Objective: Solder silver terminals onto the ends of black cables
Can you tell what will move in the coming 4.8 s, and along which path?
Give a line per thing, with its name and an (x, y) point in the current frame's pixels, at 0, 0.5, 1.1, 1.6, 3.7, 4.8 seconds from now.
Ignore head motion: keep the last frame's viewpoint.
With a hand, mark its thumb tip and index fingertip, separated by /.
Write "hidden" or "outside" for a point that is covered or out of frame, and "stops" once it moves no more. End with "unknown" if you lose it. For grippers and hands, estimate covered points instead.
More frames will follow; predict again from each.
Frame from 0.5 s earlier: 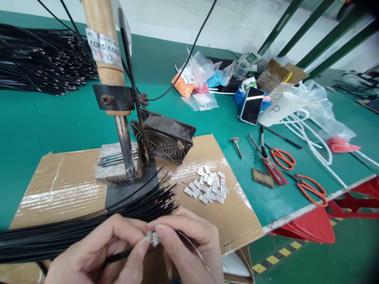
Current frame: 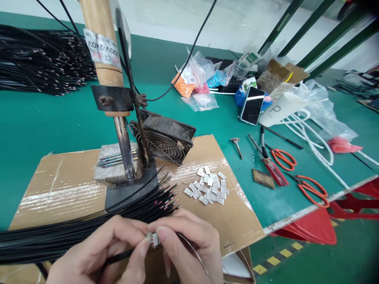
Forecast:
black cable: hidden (108, 234) (99, 215) (101, 206) (100, 205) (104, 214)
silver terminal: (155, 239) (147, 213) (138, 193) (138, 184) (138, 183) (140, 189)
thin solder wire: (194, 251) (222, 218) (151, 201) (151, 199) (147, 195) (148, 197)
right hand: (159, 234)/(150, 228) (235, 211)/(203, 214) (158, 199)/(160, 219) (156, 204)/(154, 213) (151, 198)/(151, 209) (153, 200)/(150, 211)

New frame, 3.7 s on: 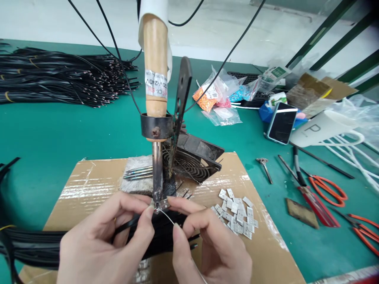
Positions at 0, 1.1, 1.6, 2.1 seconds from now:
black cable: (126, 226) (127, 233) (127, 232) (127, 230)
left hand: (154, 207)/(145, 216) (149, 216)/(147, 221) unknown

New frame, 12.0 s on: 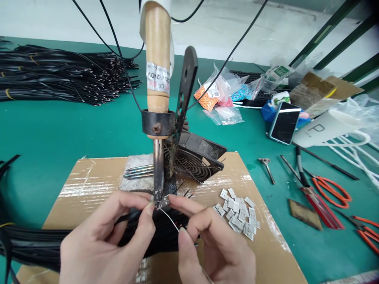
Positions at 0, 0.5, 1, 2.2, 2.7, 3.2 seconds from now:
thin solder wire: (175, 226) (175, 226) (175, 226) (168, 252) (179, 228) (175, 225)
left hand: (162, 200)/(150, 208) (147, 206)/(143, 211) unknown

